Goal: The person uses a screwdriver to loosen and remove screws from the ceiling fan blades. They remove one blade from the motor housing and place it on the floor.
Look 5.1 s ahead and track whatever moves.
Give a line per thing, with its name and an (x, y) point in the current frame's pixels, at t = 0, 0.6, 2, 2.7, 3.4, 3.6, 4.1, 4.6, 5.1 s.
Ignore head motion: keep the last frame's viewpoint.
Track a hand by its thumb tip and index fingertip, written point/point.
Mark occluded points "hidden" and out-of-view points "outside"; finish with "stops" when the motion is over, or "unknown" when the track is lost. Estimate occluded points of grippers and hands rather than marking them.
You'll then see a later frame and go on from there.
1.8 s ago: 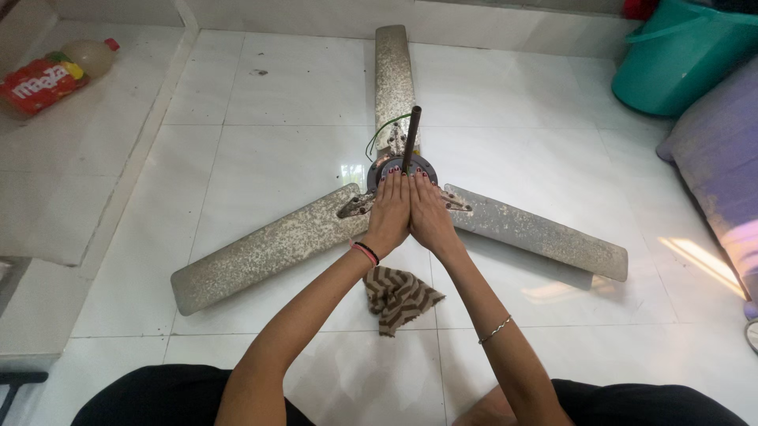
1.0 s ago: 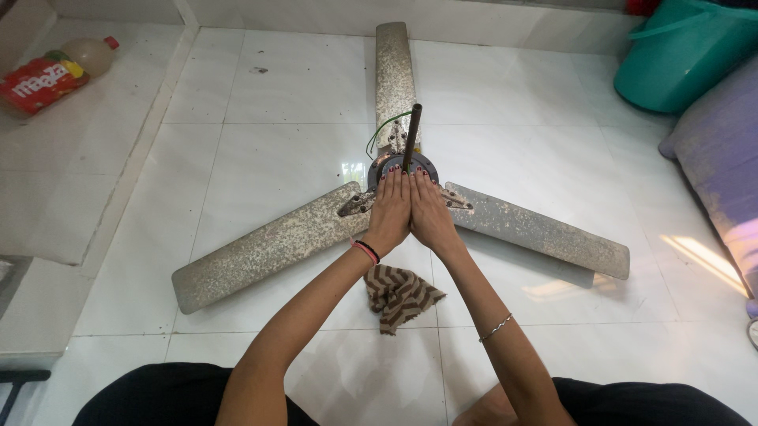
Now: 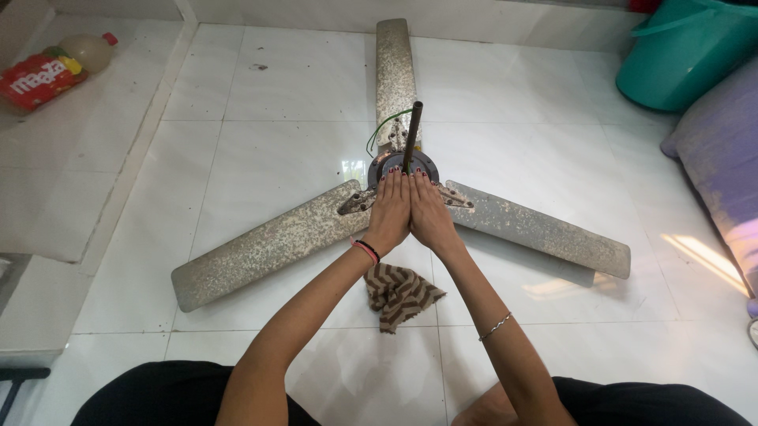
yellow-handled screwdriver: hidden hidden hidden (398, 213) (398, 214) (412, 216) (407, 219) (408, 233) (408, 189)
left hand: (405, 211)/(404, 175) (384, 227)/(393, 200) (383, 245)/(389, 222) (382, 251)/(391, 224) (380, 250)/(382, 226) (377, 250)/(384, 224) (382, 256)/(389, 234) (379, 258)/(383, 238) (380, 242)/(381, 219)
right hand: (416, 209)/(412, 176) (403, 232)/(400, 204) (408, 235)/(394, 211) (416, 221)/(420, 207) (403, 219)/(407, 215) (416, 218)/(418, 217) (412, 239)/(408, 220) (420, 244)/(420, 236) (420, 188)/(421, 181)

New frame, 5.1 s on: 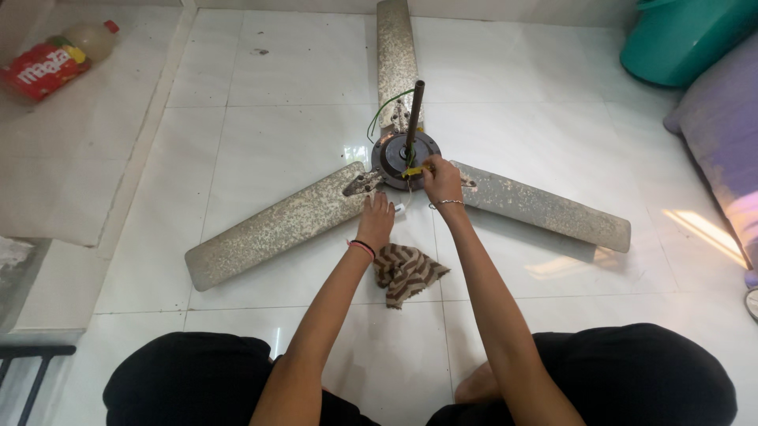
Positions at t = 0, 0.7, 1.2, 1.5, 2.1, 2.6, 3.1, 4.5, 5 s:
yellow-handled screwdriver: (413, 172) (400, 166) (398, 164) (399, 164) (399, 165) (397, 165) (398, 164) hidden hidden
left hand: (386, 226)/(388, 203) (368, 203)/(367, 181) stops
right hand: (425, 170)/(426, 164) (407, 163)/(404, 158) (404, 157)/(404, 153) (406, 158)/(406, 154) (406, 159)/(405, 156) (405, 159)/(403, 155) (408, 159)/(405, 155) (402, 170)/(404, 172) (406, 172)/(409, 167)

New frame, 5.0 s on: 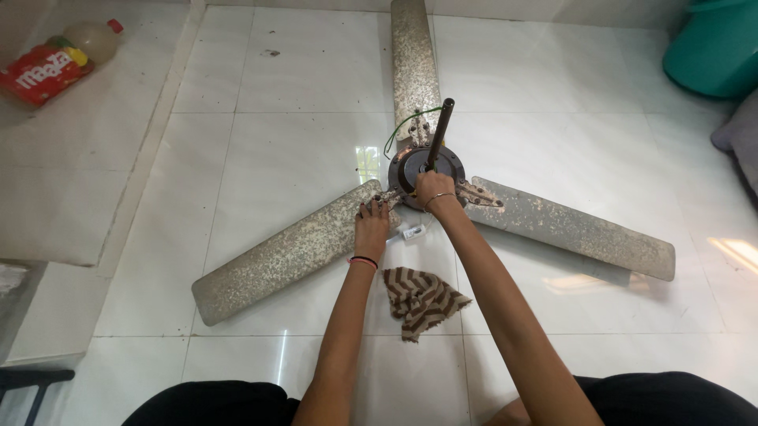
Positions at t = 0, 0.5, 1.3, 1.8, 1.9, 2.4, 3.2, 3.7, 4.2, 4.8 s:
right hand: (422, 192)/(424, 186) (410, 192)/(413, 184) (409, 188)/(410, 182) (394, 188)/(398, 188) (403, 200)/(405, 192) (418, 198)/(416, 197) (404, 191)/(412, 186) (396, 188)/(400, 189) (406, 197)/(412, 200) (409, 204)/(411, 204)

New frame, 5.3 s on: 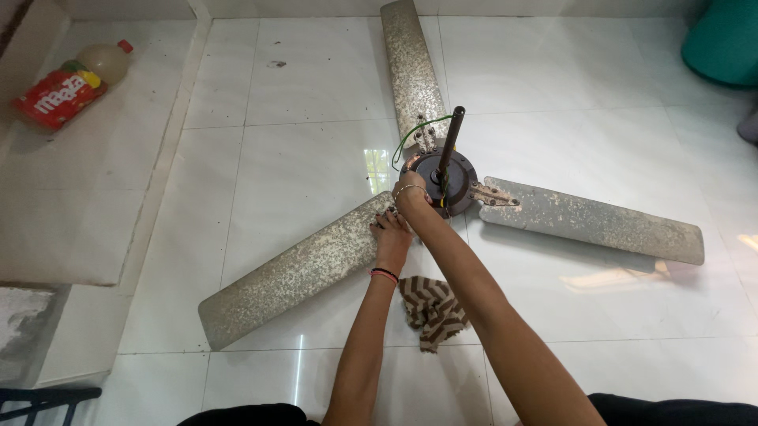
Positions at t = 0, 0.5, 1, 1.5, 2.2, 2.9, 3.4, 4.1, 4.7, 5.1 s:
left hand: (397, 239)/(398, 213) (398, 235)/(398, 212) (397, 234)/(399, 211) (396, 234)/(399, 212) (395, 233)/(399, 212) (387, 244)/(393, 219) (383, 248)/(391, 220) (402, 247)/(403, 205) (402, 241)/(403, 204) (405, 239)/(404, 207)
right hand: (413, 201)/(414, 200) (424, 207)/(425, 200) (424, 194)/(429, 196) (438, 203)/(438, 198) (420, 192)/(422, 194) (426, 195)/(424, 195) (426, 200)/(430, 198) (429, 203)/(426, 201) (427, 199)/(429, 199) (428, 195)/(433, 196)

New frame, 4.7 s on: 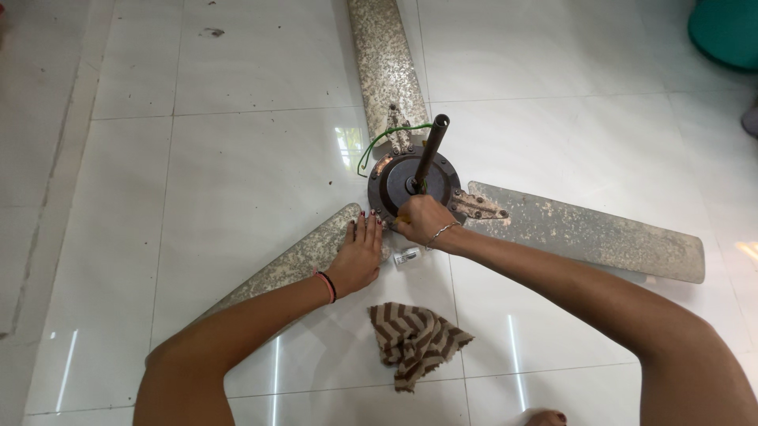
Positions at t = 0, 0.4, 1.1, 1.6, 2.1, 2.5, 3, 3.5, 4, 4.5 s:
left hand: (374, 266)/(374, 224) (377, 263)/(376, 226) (368, 279)/(377, 224) (365, 278)/(378, 226) (371, 259)/(376, 226) (372, 256)/(376, 224) stops
right hand: (402, 223)/(403, 221) (403, 218)/(408, 218) (400, 216)/(407, 217) (397, 208)/(406, 210) (401, 213)/(406, 215) (398, 210)/(406, 221) (399, 215)/(403, 217) (383, 206)/(397, 205) (384, 207)/(397, 202) (395, 216)/(395, 210)

